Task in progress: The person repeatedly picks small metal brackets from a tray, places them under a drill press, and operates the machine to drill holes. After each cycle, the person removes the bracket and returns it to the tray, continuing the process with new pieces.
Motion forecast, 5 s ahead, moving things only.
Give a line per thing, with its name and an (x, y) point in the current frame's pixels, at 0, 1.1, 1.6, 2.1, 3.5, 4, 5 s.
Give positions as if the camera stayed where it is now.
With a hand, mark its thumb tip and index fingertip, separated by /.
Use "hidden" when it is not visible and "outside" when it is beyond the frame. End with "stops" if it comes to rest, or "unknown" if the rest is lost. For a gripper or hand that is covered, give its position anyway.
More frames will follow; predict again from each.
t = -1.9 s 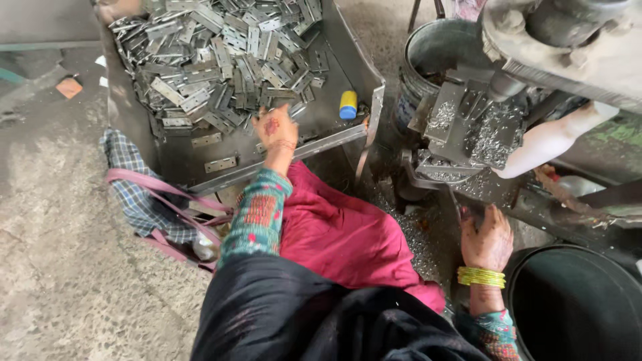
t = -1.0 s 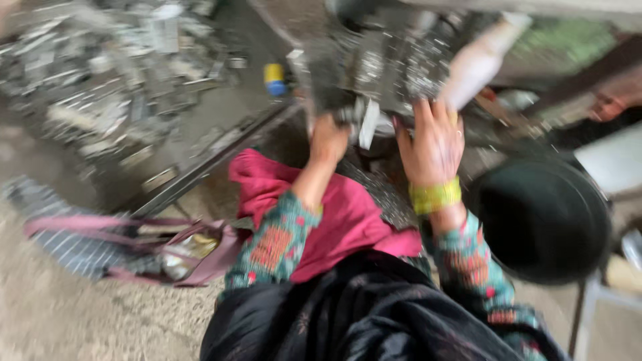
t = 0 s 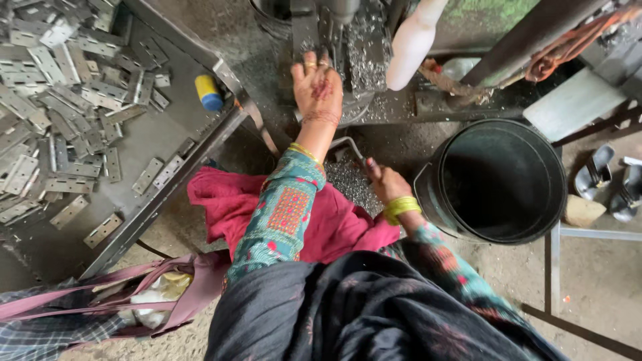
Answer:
bent metal drill press lever: (357, 152) (360, 155) (356, 156) (366, 134) (358, 153) (359, 146) (359, 157)
small stack of steel hinges: (325, 56) (325, 32) (324, 27) hidden hidden hidden hidden
left hand: (324, 78)/(326, 70) (329, 48)/(330, 46) (322, 41)/(316, 30) (326, 106)/(331, 83) (324, 75)/(320, 59) (294, 48)/(295, 26) (328, 70)/(321, 44)
right hand: (369, 164)/(374, 169) (371, 168)/(375, 156) (365, 168)/(373, 181) (382, 110)/(393, 102) (370, 159)/(378, 169) (371, 158)/(381, 170) (366, 167)/(377, 171)

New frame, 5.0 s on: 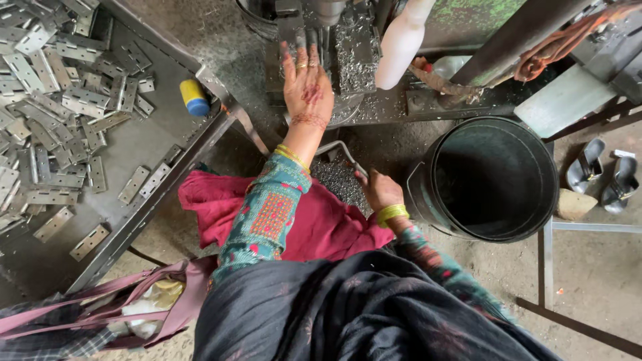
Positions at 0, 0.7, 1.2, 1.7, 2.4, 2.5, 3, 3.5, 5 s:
bent metal drill press lever: (351, 158) (350, 151) (347, 142) (350, 149) (352, 139) (353, 138) (346, 134) (344, 134) (354, 145)
pair of steel hinges: (143, 183) (143, 183) (143, 183) (143, 183) (143, 183) (143, 183) (128, 180) (100, 173) (310, 83)
left hand: (316, 72)/(308, 45) (316, 59)/(312, 39) (304, 62)/(303, 33) (316, 62)/(312, 40) (322, 80)/(319, 72) (323, 67)/(317, 49) (142, 177)/(125, 162) (118, 174)/(99, 157) (322, 109)/(323, 98)
right hand: (358, 169)/(370, 172) (361, 170)/(375, 177) (359, 148)/(371, 149) (361, 165)/(370, 173) (363, 150)/(380, 162) (366, 152)/(382, 161) (361, 146)/(373, 140) (348, 148)/(364, 141) (371, 161)/(373, 151)

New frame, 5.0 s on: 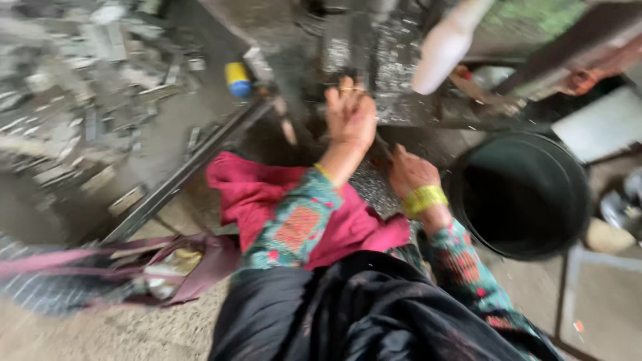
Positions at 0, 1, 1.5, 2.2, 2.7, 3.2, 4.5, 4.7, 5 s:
bent metal drill press lever: (382, 146) (379, 157) (379, 159) (378, 148) (378, 159) (377, 158) (377, 130) (378, 147) (378, 151)
pair of steel hinges: (349, 80) (358, 52) (357, 51) (362, 38) (363, 37) (356, 31) hidden hidden hidden
left hand: (356, 107)/(359, 97) (358, 75)/(358, 64) (354, 74)/(356, 60) (355, 65)/(353, 53) (359, 66)/(354, 53) (354, 58)/(355, 53) (355, 82)/(353, 75) (339, 67)/(334, 45) (354, 66)/(352, 52)
right hand: (397, 164)/(400, 154) (382, 178)/(394, 180) (383, 186)/(390, 179) (384, 170)/(396, 169) (381, 183)/(393, 170) (381, 178)/(392, 177) (388, 142)/(403, 129) (384, 168)/(397, 166) (383, 171)/(397, 172)

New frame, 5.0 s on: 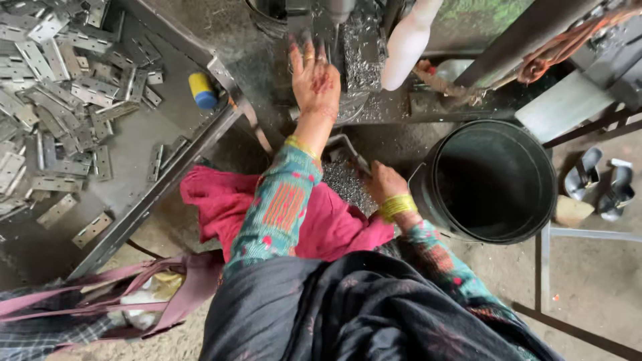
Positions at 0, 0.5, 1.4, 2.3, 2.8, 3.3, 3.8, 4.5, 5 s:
bent metal drill press lever: (354, 151) (353, 149) (352, 129) (366, 117) (359, 137) (354, 151) (354, 156) (354, 155) (354, 145)
steel hinge with holes: (155, 162) (155, 162) (164, 164) (284, 158) (327, 81) (321, 52) (325, 42) (320, 34) (320, 34)
left hand: (321, 69)/(318, 55) (321, 68)/(318, 59) (182, 177)/(167, 163) (284, 165)/(282, 144) (334, 97)/(337, 79) (325, 78)/(323, 73) (298, 57)/(287, 43) (322, 57)/(321, 54) (324, 69)/(323, 55)
right hand: (361, 171)/(374, 170) (364, 176)/(374, 168) (376, 135)/(386, 132) (308, 172)/(306, 155) (368, 136)/(373, 118) (361, 175)/(374, 174) (361, 179)/(373, 166) (360, 175)/(372, 172) (366, 167)/(382, 145)

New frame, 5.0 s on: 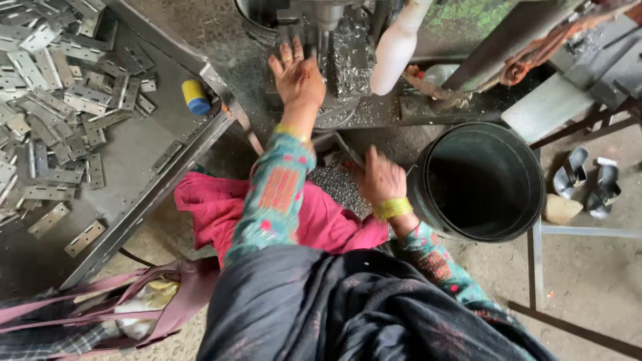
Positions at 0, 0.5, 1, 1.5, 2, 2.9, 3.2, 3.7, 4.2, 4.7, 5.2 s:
bent metal drill press lever: (347, 148) (351, 131) (344, 138) (347, 150) (347, 150) (345, 149) (345, 145) (344, 145) (345, 161) (353, 138) (351, 141)
dark steel hinge: (167, 156) (167, 156) (167, 156) (167, 156) (167, 156) (167, 156) (167, 156) (167, 156) (167, 156) (167, 156) (156, 142)
left hand: (316, 75)/(314, 62) (325, 75)/(323, 66) (314, 85)/(312, 74) (314, 69)/(311, 60) (313, 70)/(306, 49) (313, 66)/(311, 51) (311, 78)/(311, 55) (309, 79)/(305, 55) (313, 70)/(310, 56) (296, 112)/(293, 89) (176, 155)/(165, 138)
right hand: (359, 170)/(374, 148) (357, 137)/(367, 121) (356, 152)/(367, 141) (357, 174)/(370, 171) (355, 176)/(368, 169) (360, 172)/(369, 165) (350, 162)/(365, 159) (351, 164)/(365, 159) (352, 183)/(361, 172) (368, 135)/(373, 121) (364, 138)/(372, 132)

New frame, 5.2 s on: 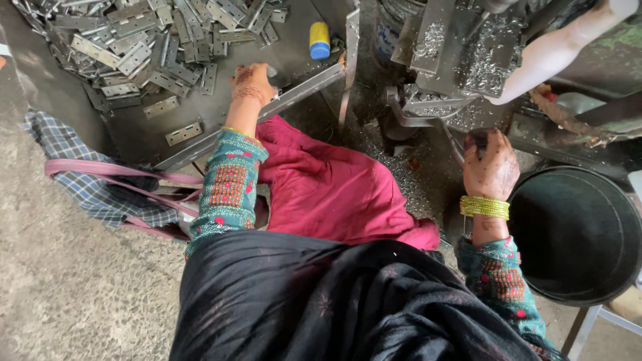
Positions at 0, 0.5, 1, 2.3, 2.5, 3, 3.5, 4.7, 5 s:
bent metal drill press lever: (450, 140) (447, 141) (446, 140) (431, 156) (433, 147) (434, 148) (430, 157) (430, 154) (434, 150)
dark steel hinge: (265, 74) (265, 76) (355, 63) (456, 48) (451, 44) (465, 27) (464, 30) (462, 20) (458, 18)
left hand: (276, 93)/(271, 73) (268, 79)/(254, 70) (345, 76)/(344, 58) (451, 69)/(465, 50) (439, 71)/(446, 54) (446, 55)/(451, 37) (443, 59)/(442, 45) (447, 45)/(446, 36) (444, 42)/(443, 34)
right hand: (470, 142)/(480, 139) (462, 153)/(472, 148) (457, 149)/(474, 140) (428, 183)/(440, 176) (431, 177)/(441, 178) (434, 176)/(446, 182) (429, 181)/(439, 182) (430, 174)/(441, 180) (433, 173)/(452, 167)

